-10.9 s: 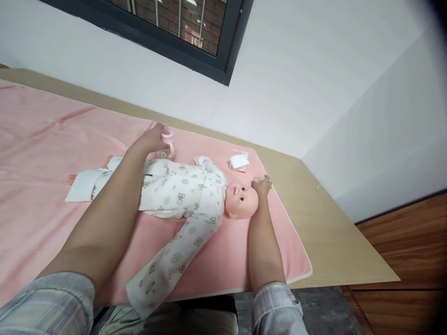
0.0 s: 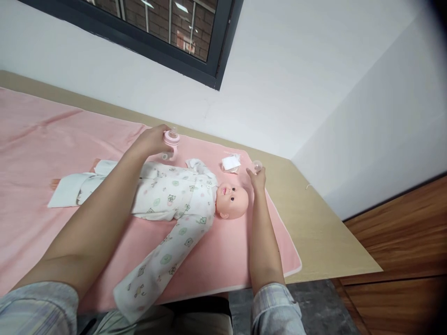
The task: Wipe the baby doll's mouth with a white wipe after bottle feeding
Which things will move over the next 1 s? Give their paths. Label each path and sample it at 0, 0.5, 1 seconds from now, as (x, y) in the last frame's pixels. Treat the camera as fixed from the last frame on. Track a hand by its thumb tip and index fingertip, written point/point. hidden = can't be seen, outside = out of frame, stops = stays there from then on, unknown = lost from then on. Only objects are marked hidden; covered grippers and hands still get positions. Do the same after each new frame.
clear bottle cap: (257, 167) (246, 181) hidden
right hand: (248, 168)/(255, 167) (243, 184)/(252, 178) (246, 178)/(256, 177)

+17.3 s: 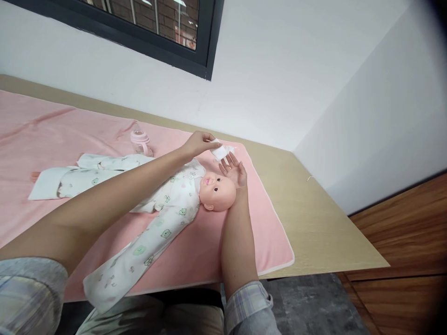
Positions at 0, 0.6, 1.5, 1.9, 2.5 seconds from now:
white wipe: (219, 151) (194, 172) (192, 177) (196, 181) (196, 179)
left hand: (225, 147)/(218, 146) (208, 173)/(211, 174) (200, 181)/(203, 184) (203, 184)/(202, 184) (200, 180)/(201, 181)
right hand: (239, 159)/(230, 155) (236, 159)/(228, 153) (225, 163)/(221, 160) stops

